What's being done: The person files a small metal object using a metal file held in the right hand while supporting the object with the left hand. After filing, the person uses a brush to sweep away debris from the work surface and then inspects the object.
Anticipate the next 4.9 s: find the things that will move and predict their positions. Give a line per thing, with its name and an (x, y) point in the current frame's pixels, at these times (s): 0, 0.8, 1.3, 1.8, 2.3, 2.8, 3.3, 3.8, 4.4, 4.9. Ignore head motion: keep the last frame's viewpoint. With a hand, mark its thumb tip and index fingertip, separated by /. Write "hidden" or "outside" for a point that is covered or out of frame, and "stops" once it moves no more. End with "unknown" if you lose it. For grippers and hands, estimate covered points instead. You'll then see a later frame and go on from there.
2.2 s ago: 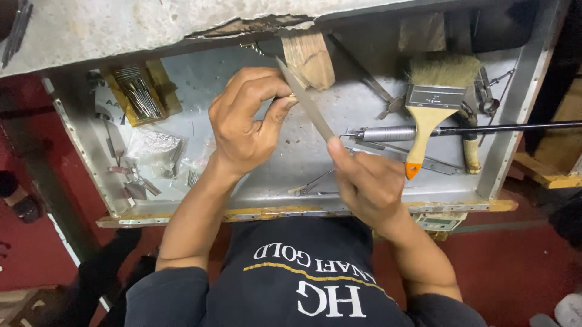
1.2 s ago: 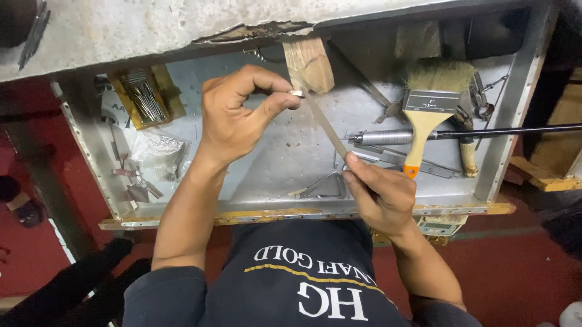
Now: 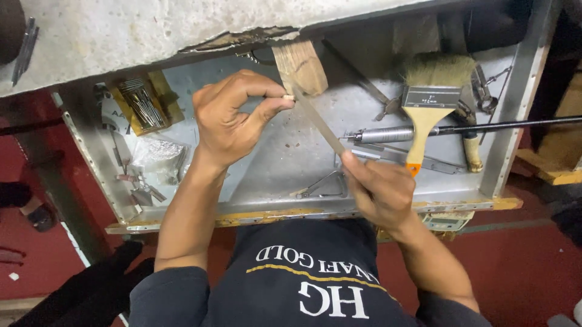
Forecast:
flat pointed metal file: (324, 129) (321, 128) (326, 131) (311, 115) (306, 107) (323, 120) (320, 131) (315, 121) (305, 111) (313, 120)
right hand: (350, 166)/(342, 154) (347, 162)/(336, 150) (357, 169)/(343, 156) (349, 148)/(329, 137) (348, 146)/(326, 130) (356, 156)/(340, 144) (340, 164)/(334, 151) (345, 151)/(329, 141) (341, 151)/(328, 136) (351, 151)/(332, 139)

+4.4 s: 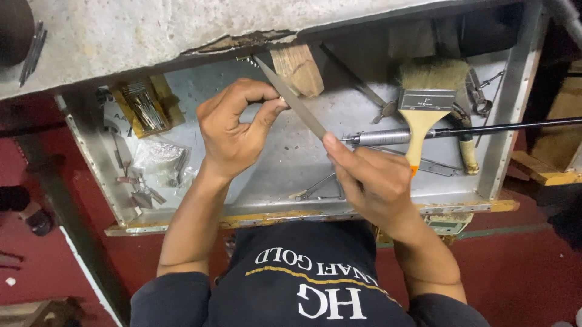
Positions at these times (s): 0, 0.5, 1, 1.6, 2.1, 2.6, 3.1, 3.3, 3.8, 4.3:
flat pointed metal file: (304, 114) (311, 122) (325, 132) (313, 124) (299, 112) (301, 111) (321, 133) (308, 121) (304, 116) (297, 109)
right hand: (339, 152)/(326, 137) (349, 152)/(330, 140) (354, 166)/(341, 153) (341, 156)/(328, 143) (346, 150)/(321, 134) (335, 149)/(320, 135) (345, 167)/(335, 152) (351, 155)/(326, 145) (335, 152)/(324, 139) (349, 146)/(320, 133)

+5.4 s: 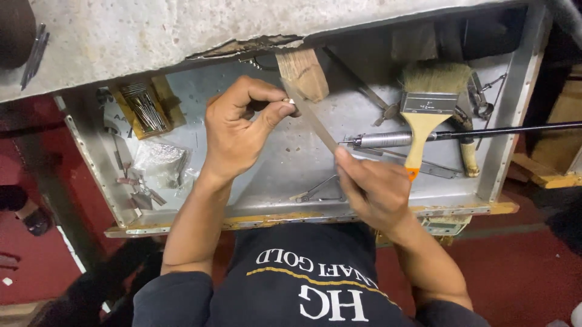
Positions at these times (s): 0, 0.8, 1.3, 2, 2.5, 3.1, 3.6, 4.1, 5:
flat pointed metal file: (319, 129) (315, 125) (312, 118) (330, 137) (318, 126) (320, 137) (326, 139) (321, 138) (320, 142)
right hand: (342, 162)/(334, 150) (349, 160)/(331, 146) (347, 153)/(333, 141) (347, 173)/(345, 161) (336, 160)/(331, 150) (337, 171)/(333, 159) (342, 175)/(340, 161) (339, 170)/(334, 155) (332, 175)/(331, 162)

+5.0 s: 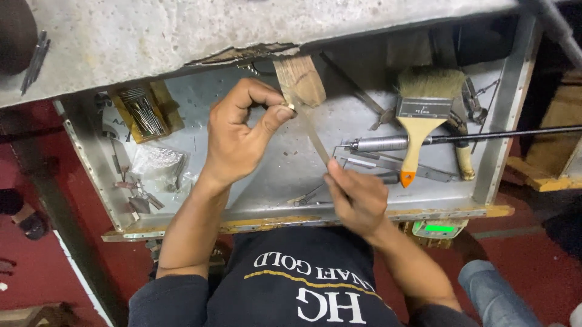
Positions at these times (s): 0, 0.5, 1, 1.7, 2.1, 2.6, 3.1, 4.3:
flat pointed metal file: (317, 144) (306, 123) (308, 126) (323, 143) (315, 145) (308, 125) (312, 140) (325, 146)
right hand: (330, 178)/(328, 165) (339, 163)/(327, 147) (328, 162)/(325, 149) (338, 176)/(337, 166) (326, 176)/(326, 167) (337, 162)/(327, 147) (327, 174)/(325, 163) (340, 176)/(337, 164)

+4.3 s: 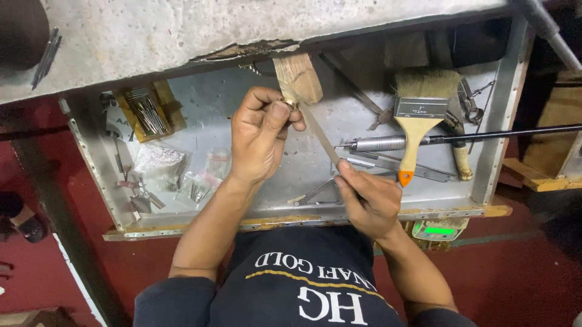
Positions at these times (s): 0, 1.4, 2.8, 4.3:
flat pointed metal file: (325, 144) hidden (307, 112) (309, 120)
small gold ring: (290, 104) (275, 106) (288, 104) (289, 107)
right hand: (340, 173)/(337, 161) (311, 307)/(299, 288) (336, 153)/(327, 138) (335, 157)/(326, 143)

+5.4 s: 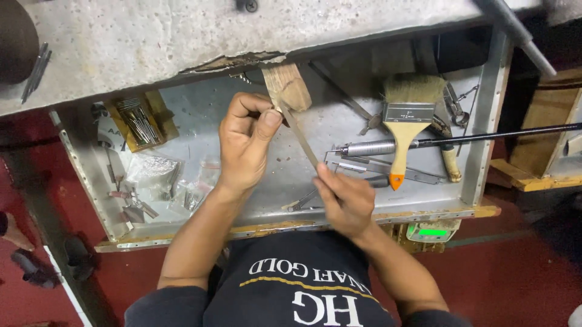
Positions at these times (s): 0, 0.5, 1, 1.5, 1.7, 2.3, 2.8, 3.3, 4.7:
flat pointed metal file: (306, 147) (311, 148) (319, 142) (304, 148) (297, 130) (341, 149) (324, 198) stops
small gold ring: (276, 111) (279, 113) (279, 111) (279, 114) (276, 113) (271, 123) (265, 160) (275, 174) (266, 159)
wide paintbrush with orange-tipped handle: (407, 123) (407, 123) (407, 123) (407, 123) (407, 123) (407, 123) (407, 123) (422, 128) (365, 154)
left hand: (271, 111)/(269, 112) (281, 112)/(271, 110) (274, 112)/(276, 110) (274, 115)/(276, 117) (273, 112)/(278, 116) (274, 124)/(271, 120) (267, 157)/(271, 148) (273, 184)/(277, 188) (265, 168)/(262, 166)
right hand: (319, 181)/(317, 169) (324, 178)/(322, 166) (334, 176)/(332, 164) (314, 180)/(315, 170) (320, 167)/(314, 152) (358, 191)/(357, 178) (377, 184)/(390, 180) (427, 172)/(440, 168) (346, 149)/(359, 140)

